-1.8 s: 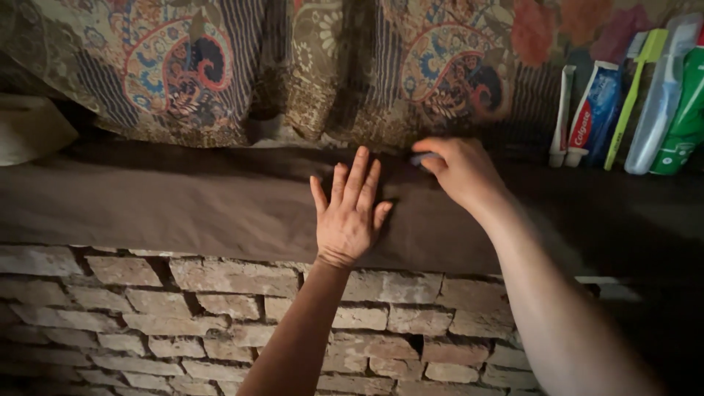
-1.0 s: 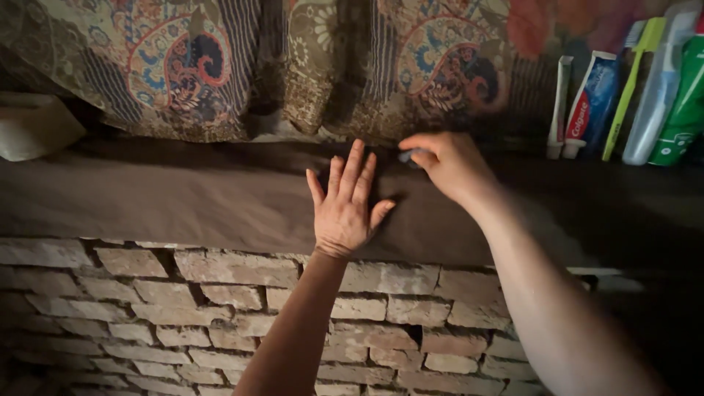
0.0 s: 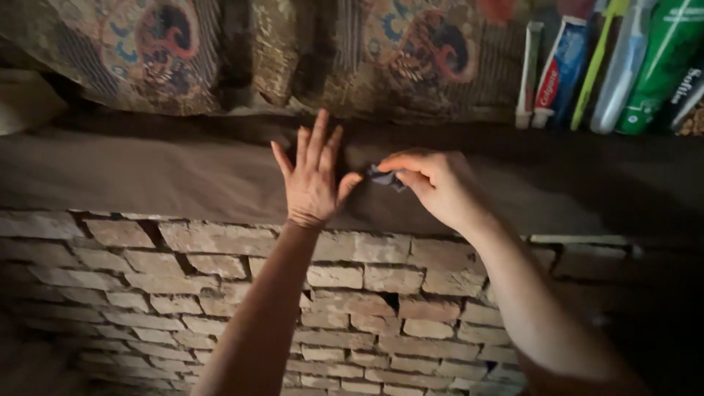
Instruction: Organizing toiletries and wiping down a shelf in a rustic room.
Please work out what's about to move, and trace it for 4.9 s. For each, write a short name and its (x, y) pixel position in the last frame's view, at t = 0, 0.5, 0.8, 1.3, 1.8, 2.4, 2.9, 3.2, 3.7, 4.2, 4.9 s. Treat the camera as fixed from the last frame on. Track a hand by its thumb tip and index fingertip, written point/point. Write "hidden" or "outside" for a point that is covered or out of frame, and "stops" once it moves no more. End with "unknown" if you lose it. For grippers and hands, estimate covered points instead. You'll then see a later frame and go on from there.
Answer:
small blue-gray wiping rag: (385, 177) (474, 183) (507, 184) (509, 155) (510, 128) (524, 149) (516, 138) (504, 142) (478, 141) (435, 134) (415, 131)
left hand: (364, 173)/(335, 126) (472, 200)/(469, 156) (511, 208)/(530, 171) (547, 171)/(563, 128) (492, 146)/(506, 106) (518, 147)/(522, 133) (502, 136)/(510, 124) (501, 132)/(504, 129) (475, 135)/(481, 128) (425, 121)/(435, 112) (406, 123)/(413, 117)
right hand: (397, 175)/(383, 163) (481, 174)/(469, 155) (543, 189)/(505, 173) (559, 164)/(583, 120) (530, 177)/(563, 127) (522, 176)/(551, 130) (525, 178)/(553, 130) (530, 175)/(553, 132) (522, 174)/(541, 134) (521, 172)/(544, 131) (504, 157)/(509, 125)

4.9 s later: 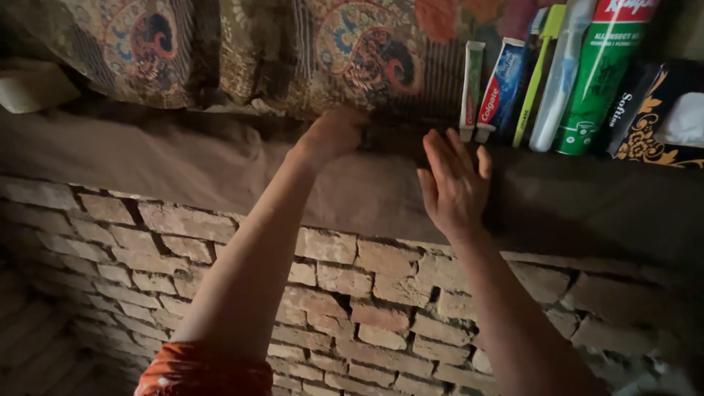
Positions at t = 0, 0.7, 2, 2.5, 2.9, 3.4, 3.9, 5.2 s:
small blue-gray wiping rag: (365, 140) (388, 127) (354, 143) (359, 140) (379, 167) (401, 197) (366, 199) (301, 194)
left hand: (355, 132)/(365, 127) (390, 137)/(399, 120) (357, 136)/(375, 118) (344, 150)/(353, 110) (395, 224)/(417, 204) (384, 221)/(403, 201) (353, 221)/(369, 205) (292, 222)/(303, 200)
right hand: (423, 166)/(429, 136) (425, 164)/(427, 137) (426, 165)/(427, 139) (427, 167)/(434, 135) (425, 168)/(432, 138) (427, 168)/(434, 138) (425, 168)/(433, 138) (367, 193)/(369, 171)

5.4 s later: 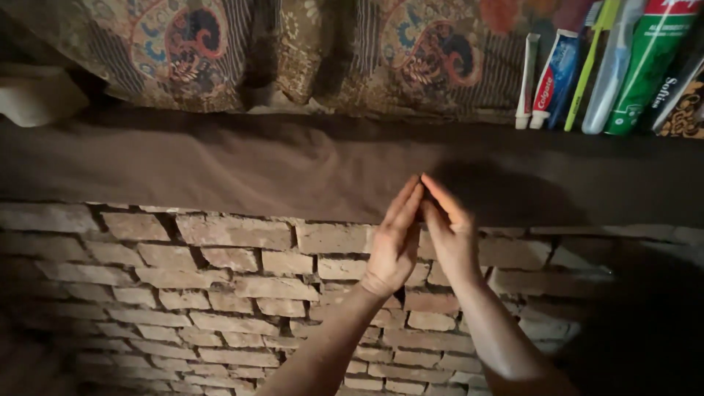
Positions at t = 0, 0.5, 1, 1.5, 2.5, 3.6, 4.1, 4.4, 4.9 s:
small blue-gray wiping rag: (413, 182) (414, 167) (412, 171) (478, 165) (526, 171) (592, 187) (582, 189) (648, 191) (595, 173)
left hand: (412, 224)/(419, 185) (393, 198)/(390, 163) (392, 197)/(390, 163) (391, 199)/(388, 163) (393, 194)/(387, 160) (508, 209)/(512, 164) (499, 206)/(498, 165) stops
right hand: (426, 204)/(431, 175) (416, 179)/(420, 170) (423, 204)/(402, 171) (473, 206)/(469, 162) (517, 211)/(515, 168) (552, 219)/(580, 187) (577, 228)/(577, 192) (631, 230)/(643, 192) (602, 206)/(595, 178)

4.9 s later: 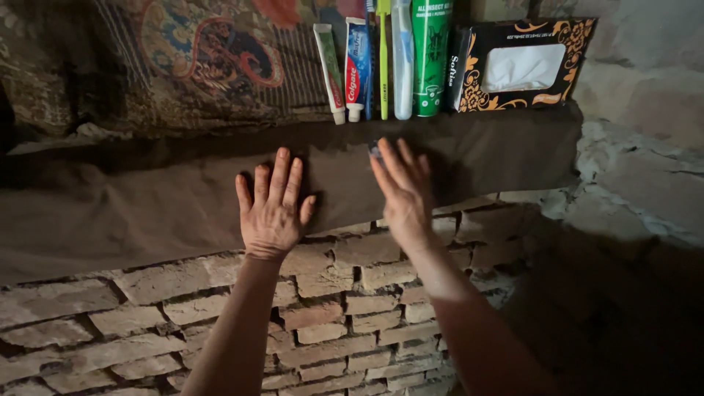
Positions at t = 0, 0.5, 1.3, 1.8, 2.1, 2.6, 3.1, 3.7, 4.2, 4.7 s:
small blue-gray wiping rag: (376, 150) (436, 129) (391, 152) (377, 182) (337, 179) (271, 113) hidden hidden (331, 153) (321, 138)
left hand: (311, 197)/(295, 158) (310, 197)/(295, 158) (310, 195)/(294, 156) (317, 196)/(297, 155) (355, 218)/(336, 176) (278, 125)/(256, 91) (288, 121)/(292, 94) (276, 126)/(276, 125) (337, 134)/(344, 125) (323, 136)/(328, 130)
right hand: (394, 178)/(373, 154) (448, 164)/(429, 134) (405, 186)/(388, 160) (390, 218)/(376, 190) (360, 223)/(348, 188) (343, 190)/(354, 150) (342, 195)/(352, 158) stops

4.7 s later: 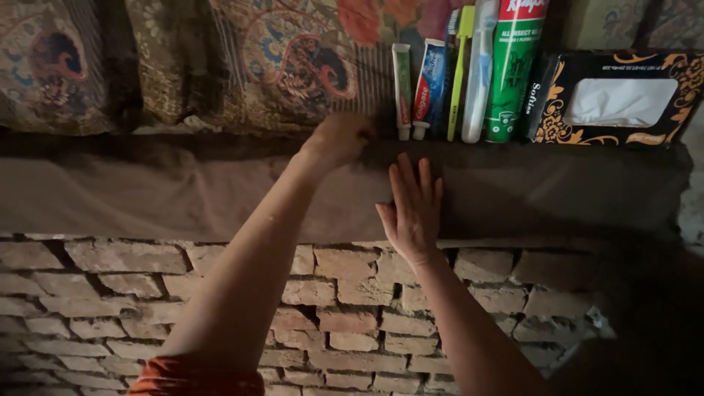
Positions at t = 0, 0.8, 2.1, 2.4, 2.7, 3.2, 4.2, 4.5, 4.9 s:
small blue-gray wiping rag: (367, 143) (374, 155) hidden hidden hidden hidden (429, 149) (429, 153) (413, 161)
left hand: (369, 141)/(375, 136) (378, 130)/(384, 124) (407, 141)/(406, 132) (390, 143)/(397, 135) (408, 141)/(412, 127) (389, 114)/(397, 113) (420, 142)/(428, 141) (419, 140)/(434, 133) (393, 171)/(411, 156)
right hand: (378, 200)/(393, 166) (424, 180)/(456, 144) (438, 174)/(437, 146) (441, 176)/(439, 152) (448, 167)/(455, 144) (449, 168)/(479, 127) (461, 165)/(492, 128) stops

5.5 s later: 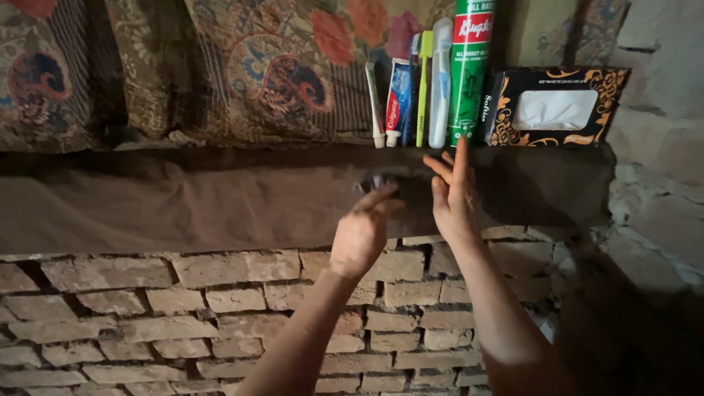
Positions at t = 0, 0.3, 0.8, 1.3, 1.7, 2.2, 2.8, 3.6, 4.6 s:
small blue-gray wiping rag: (376, 186) (372, 185) (405, 222) (376, 227) (301, 169) (295, 172) (290, 177) (258, 180) (261, 182)
left hand: (379, 214)/(396, 205) (371, 217)/(387, 201) (387, 258)/(393, 255) (377, 249)/(393, 238) (320, 207)/(323, 178) (320, 207)/(321, 175) (311, 212)/(310, 180) (272, 220)/(275, 183) (277, 219)/(272, 189)
right hand: (437, 176)/(463, 139) (436, 174)/(464, 140) (437, 178)/(465, 142) (432, 177)/(452, 143) (336, 201)/(341, 163) (320, 207)/(328, 165) (318, 205)/(323, 171) (321, 204)/(325, 172) (272, 208)/(282, 175)

